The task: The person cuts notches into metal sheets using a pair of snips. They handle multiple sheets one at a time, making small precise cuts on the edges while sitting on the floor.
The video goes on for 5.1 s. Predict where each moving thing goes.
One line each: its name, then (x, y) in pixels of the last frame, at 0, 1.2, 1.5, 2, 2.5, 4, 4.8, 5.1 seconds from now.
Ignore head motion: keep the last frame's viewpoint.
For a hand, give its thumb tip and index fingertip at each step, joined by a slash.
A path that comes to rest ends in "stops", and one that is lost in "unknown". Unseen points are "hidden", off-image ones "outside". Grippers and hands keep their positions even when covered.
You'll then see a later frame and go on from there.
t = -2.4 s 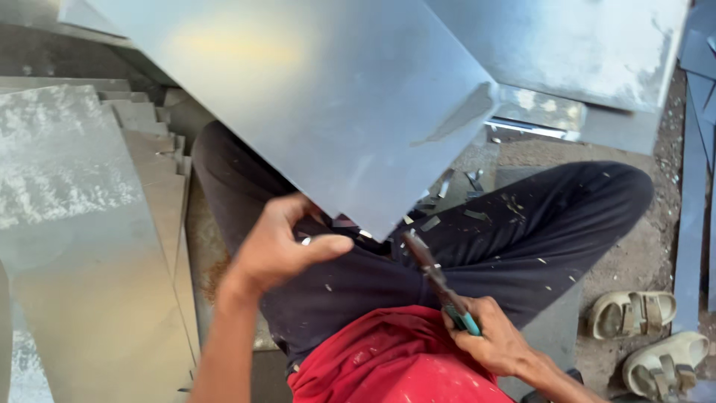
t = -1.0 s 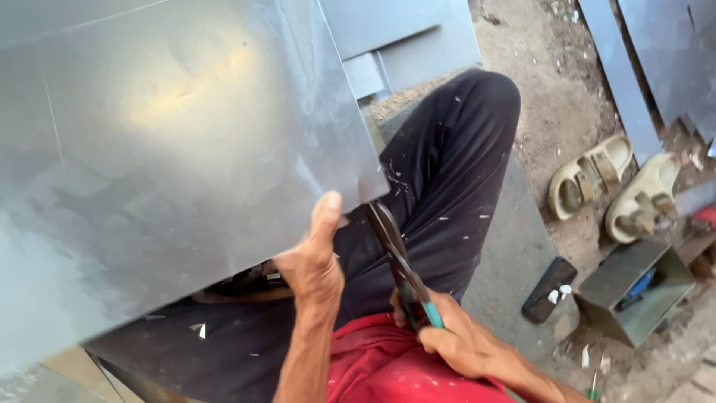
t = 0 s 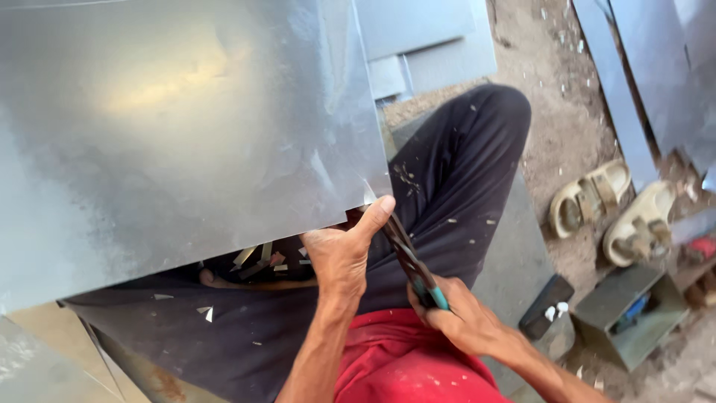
snips with teal handles: (413, 264) (354, 272) (350, 259) (351, 246) (220, 314) (299, 254) (377, 246) (366, 253)
metal sheet with a dark streak: (185, 129) (146, 149) (145, 146) (133, 156) outside (42, 392) stops
plain shiny metal sheet: (408, 22) (408, 22) (408, 22) (408, 22) (408, 22) (277, 46) (284, 57) (227, 65)
left hand: (392, 200)/(360, 180) (250, 284)/(221, 265) (257, 278)/(221, 265) (27, 271)/(103, 291) outside/(78, 402) (184, 316)/(174, 312) outside/(78, 252) (217, 216)/(253, 222)
right hand: (431, 316)/(427, 307) (406, 310)/(379, 294) (401, 287)/(396, 280) (385, 291)/(369, 288) (281, 348)/(270, 349) (350, 269)/(317, 254) (416, 286)/(418, 276) (403, 293)/(401, 293)

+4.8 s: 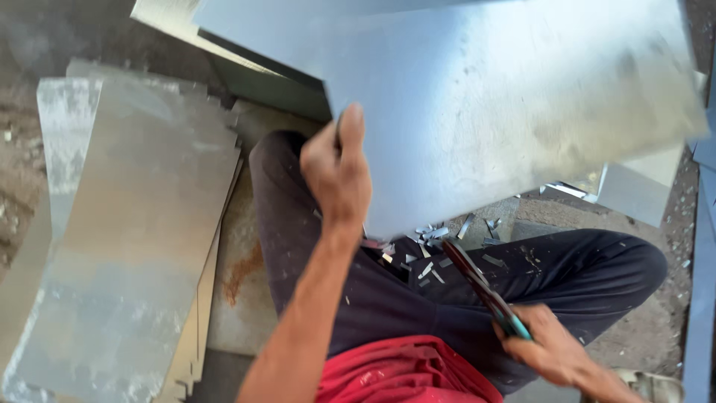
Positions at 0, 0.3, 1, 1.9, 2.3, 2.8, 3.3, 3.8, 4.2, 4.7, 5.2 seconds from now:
snips with teal handles: (486, 291) (472, 291) (459, 289) (519, 322) (520, 316) (497, 343) (451, 306) (444, 295) (447, 295) (439, 291) (475, 318)
plain shiny metal sheet: (503, 112) (443, 91) (491, 132) (432, 133) (445, 141) (425, 118) (416, 140) (412, 137) (408, 133) (408, 118) (408, 121)
left hand: (352, 97)/(353, 149) (452, 185)/(463, 206) (444, 225)/(443, 219) (529, 247)/(527, 246) (535, 245)/(532, 241) (439, 219)/(433, 216) (416, 259)/(411, 257) (417, 264)/(411, 265) (419, 266)/(412, 267) (406, 261)/(396, 264) (404, 257)/(403, 250)
right hand: (510, 345)/(512, 338) (493, 344)/(486, 344) (461, 356)/(450, 338) (506, 381)/(490, 355) (510, 369)/(501, 356) (513, 402)/(492, 373) (481, 367)/(444, 326) (475, 353)/(464, 338) (483, 351)/(473, 342) (480, 343)/(477, 338) (492, 375)/(485, 366)

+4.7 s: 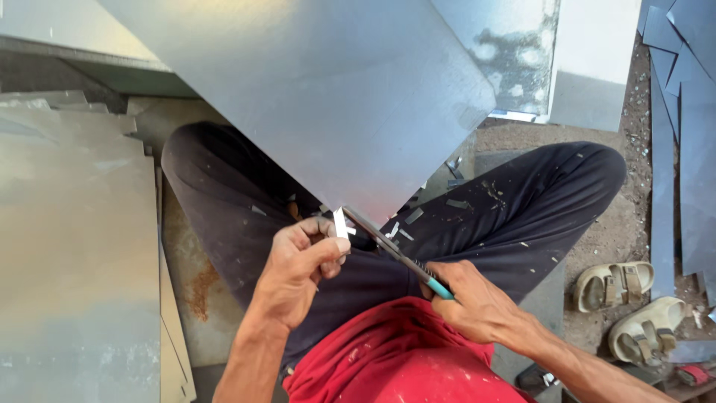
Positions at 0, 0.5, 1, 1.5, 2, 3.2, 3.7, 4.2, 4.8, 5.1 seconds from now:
snips with teal handles: (397, 253) (441, 268) (435, 265) (432, 262) (432, 261) (485, 261) (491, 248) (482, 248) (470, 261) (466, 254)
plain shiny metal sheet: (319, 78) (317, 82) (317, 68) (315, 52) (333, 46) (374, 98) (404, 104) (387, 105) (369, 72) (366, 75)
left hand: (347, 236)/(339, 241) (344, 233)/(344, 226) (369, 221)/(360, 211) (378, 212)/(374, 209) (385, 213)/(371, 208) (490, 187)/(479, 176) (505, 197)/(496, 188) (499, 196)/(492, 189) (480, 202)/(461, 177) (478, 202)/(460, 181)
right hand: (442, 297)/(440, 292) (462, 320)/(455, 313) (450, 318)/(442, 310) (449, 315)/(437, 311) (449, 315)/(436, 311) (474, 318)/(452, 287) (479, 305)/(465, 283) (465, 301)/(457, 298) (472, 320)/(452, 279) (466, 307)/(460, 300)

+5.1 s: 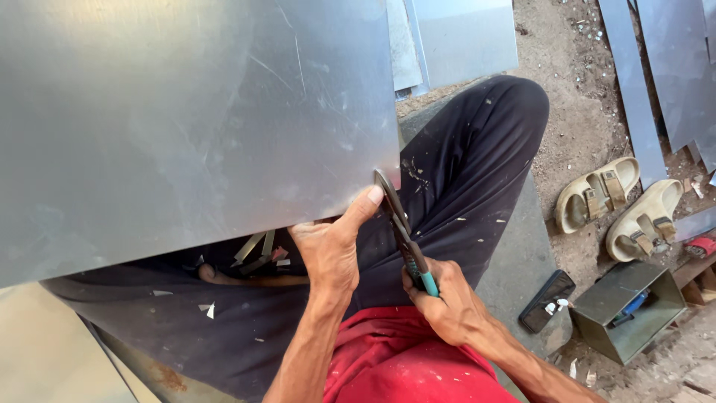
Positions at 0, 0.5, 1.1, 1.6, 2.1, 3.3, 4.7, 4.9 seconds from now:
snips with teal handles: (406, 237) (432, 274) (381, 250) (399, 233) (377, 262) (389, 270) (412, 248) (430, 240)
plain shiny metal sheet: (185, 112) (134, 139) (138, 157) (103, 126) (244, 87) (170, 146) (141, 160) (141, 147)
left hand: (375, 195)/(351, 178) (307, 246)/(292, 233) (295, 257)/(278, 241) (133, 192)/(174, 226) (190, 279)/(193, 257) (283, 234)/(295, 250) (309, 213)/(304, 214) (316, 249)/(297, 233)
right hand: (418, 295)/(414, 288) (469, 329)/(433, 295) (435, 289)/(415, 272) (442, 266)/(441, 257) (416, 312)/(401, 305) (414, 338)/(391, 307) (424, 293)/(421, 285) (435, 294)/(426, 288)

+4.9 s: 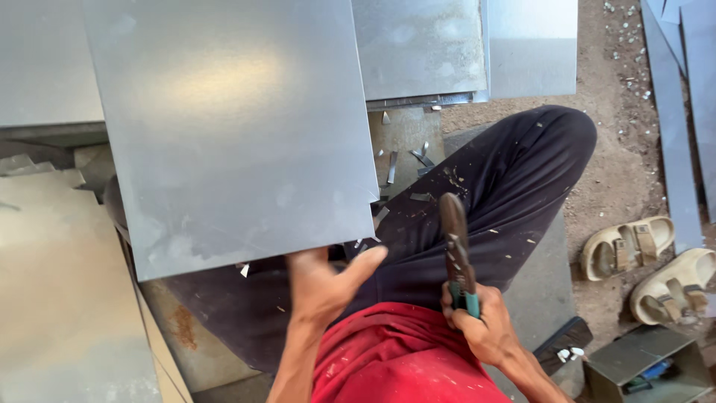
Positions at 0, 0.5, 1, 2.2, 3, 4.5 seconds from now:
snips with teal handles: (460, 260) (448, 262) (442, 264) (439, 276) (409, 290) (350, 248)
plain shiny metal sheet: (235, 118) (291, 97) (289, 107) (304, 116) (291, 115) (198, 180)
left hand: (362, 241)/(348, 223) (431, 202)/(428, 195) (430, 202)/(428, 196) (364, 256)/(360, 254) (148, 228)/(148, 224) (80, 339)/(79, 319)
right hand: (458, 313)/(449, 306) (442, 326)/(430, 307) (434, 333)/(424, 321) (467, 321)/(456, 304) (441, 338)/(437, 329) (378, 299)/(362, 291)

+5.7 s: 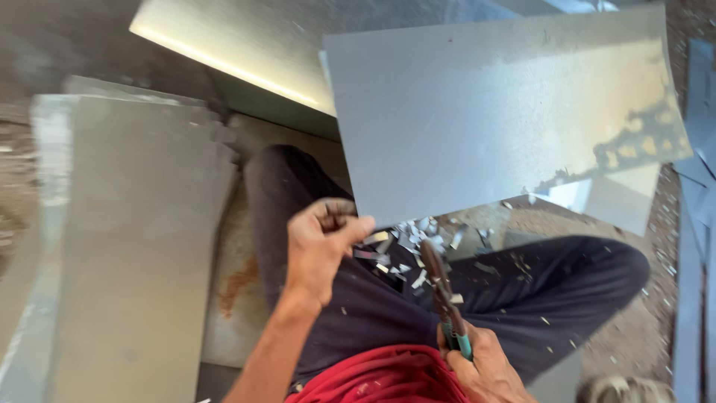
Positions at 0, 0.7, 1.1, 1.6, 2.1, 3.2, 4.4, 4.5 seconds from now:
snips with teal handles: (445, 302) (415, 287) (413, 287) (483, 311) (483, 294) (504, 317) (447, 313) (430, 292)
metal sheet with a mottled end: (498, 112) (484, 127) (467, 126) (360, 137) (362, 139) (408, 131) (348, 131) (356, 132)
left hand: (371, 218)/(358, 206) (376, 226)/(367, 198) (362, 166)/(345, 217) (464, 237)/(463, 233) (469, 237)/(469, 230) (475, 245)/(471, 230) (364, 244)/(355, 222) (365, 252)/(339, 213)
right hand: (452, 349)/(444, 345) (429, 352)/(418, 332) (431, 346)/(432, 338) (477, 378)/(452, 333) (476, 357)/(465, 336) (485, 375)/(470, 338) (477, 369)/(448, 340) (461, 356)/(431, 326)

